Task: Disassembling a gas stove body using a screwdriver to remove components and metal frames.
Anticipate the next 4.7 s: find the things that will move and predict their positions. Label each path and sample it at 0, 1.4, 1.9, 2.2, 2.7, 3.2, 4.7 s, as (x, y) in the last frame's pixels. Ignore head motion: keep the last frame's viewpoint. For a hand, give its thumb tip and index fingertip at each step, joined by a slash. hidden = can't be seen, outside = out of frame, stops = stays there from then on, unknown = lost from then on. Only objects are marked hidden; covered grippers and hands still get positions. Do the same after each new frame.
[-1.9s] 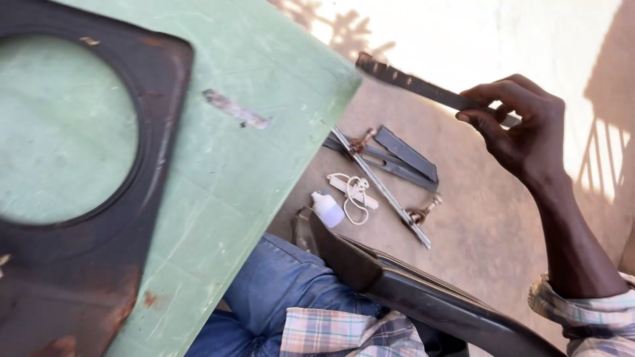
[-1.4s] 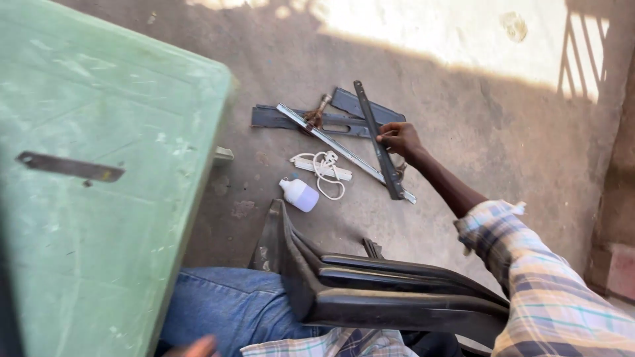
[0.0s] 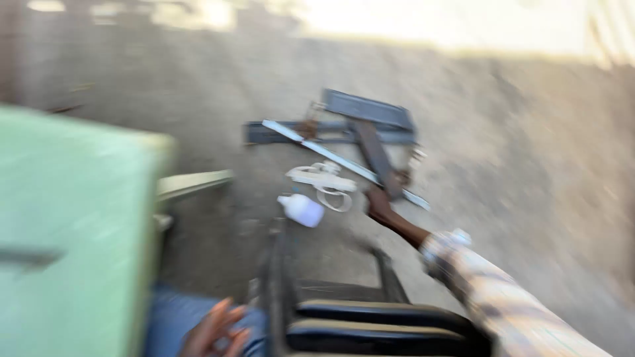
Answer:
right hand: (372, 202)/(368, 193) outside outside outside unknown

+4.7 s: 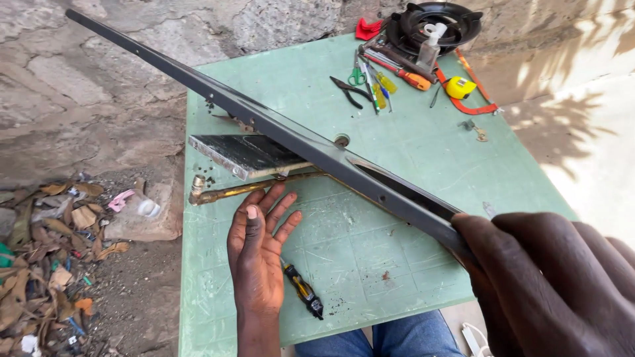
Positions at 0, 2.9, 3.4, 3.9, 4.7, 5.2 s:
black gas stove body with brass pipe: (303, 149) (352, 157) (334, 202) (324, 206) (335, 197) (337, 185)
left hand: (252, 212)/(265, 195) (316, 231)/(320, 243) (330, 297)/(340, 302) (335, 281)/(345, 287) (307, 320)/(305, 309) (300, 339)/(289, 309)

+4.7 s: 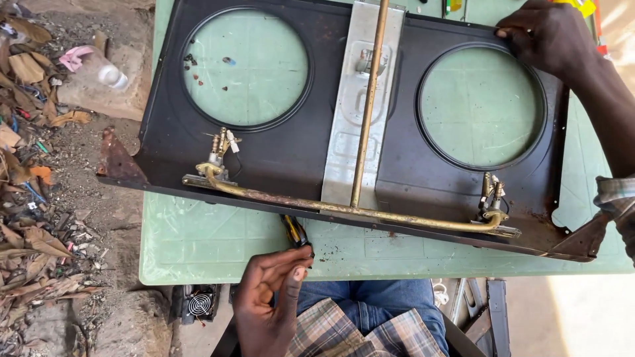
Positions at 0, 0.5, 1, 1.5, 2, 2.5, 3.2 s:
black gas stove body with brass pipe: (362, 119) (370, 103) stops
black and yellow screwdriver: (294, 230) (294, 230) (294, 230) (294, 230) (294, 230) (290, 216) (324, 254)
left hand: (301, 271)/(300, 254) (284, 274)/(276, 239) (338, 135)/(315, 122) (340, 130)/(335, 127) (325, 131)/(317, 111) (247, 230)/(243, 196) (226, 229)/(217, 207)

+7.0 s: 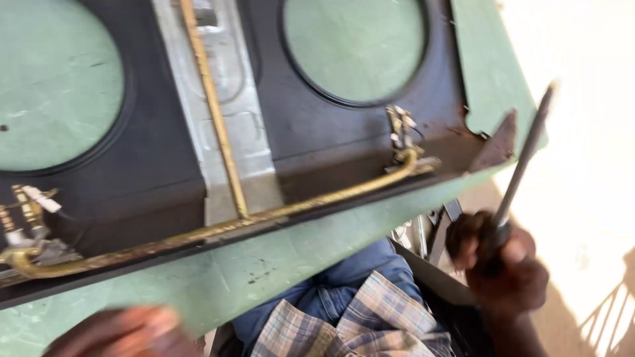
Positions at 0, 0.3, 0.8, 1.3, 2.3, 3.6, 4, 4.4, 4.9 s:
black gas stove body with brass pipe: (218, 89) (218, 89) (219, 54) (221, 52) (210, 66) (230, 67) (240, 56) (249, 54) (239, 57)
black and yellow screwdriver: (502, 213) (528, 184) (495, 190) (482, 190) (483, 198) (550, 184) (604, 157) (618, 144) (615, 138)
right hand: (509, 250)/(468, 256) (544, 223)/(502, 223) (508, 227)/(465, 230) (496, 222)/(458, 225) (462, 212)/(466, 239) (482, 200)/(511, 211) (514, 181)/(547, 186) (535, 155)/(572, 167) (540, 148)/(574, 157)

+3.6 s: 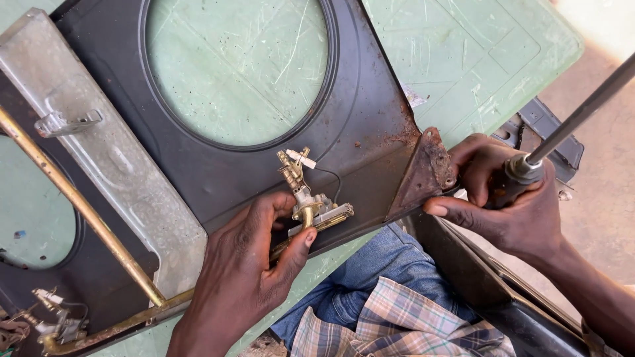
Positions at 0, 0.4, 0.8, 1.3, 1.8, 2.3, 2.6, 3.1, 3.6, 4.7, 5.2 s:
black gas stove body with brass pipe: (114, 169) (101, 170) (98, 173) (98, 176) (92, 178) (107, 165) (105, 167) (102, 171) (114, 176) (143, 156) (137, 166)
black and yellow screwdriver: (536, 159) (582, 126) (565, 128) (549, 124) (560, 77) (532, 106) (527, 124) (524, 126) (520, 118) (536, 136) (531, 138)
left hand: (310, 236)/(295, 207) (291, 238)/(271, 205) (266, 234)/(261, 206) (278, 245)/(252, 187) (286, 239)/(261, 186) (302, 247)/(276, 184) (321, 256)/(283, 192) (283, 247)/(276, 242) (252, 260)/(268, 238) outside/(79, 349) unknown
right hand: (431, 207)/(481, 210) (433, 201)/(492, 192) (418, 184)/(494, 179) (416, 176)/(489, 168) (417, 166)/(483, 162) (426, 188)/(475, 182) (430, 193)/(478, 182) (430, 195)/(477, 184) (429, 190)/(478, 183) (440, 197)/(491, 188) (439, 197)/(480, 185)

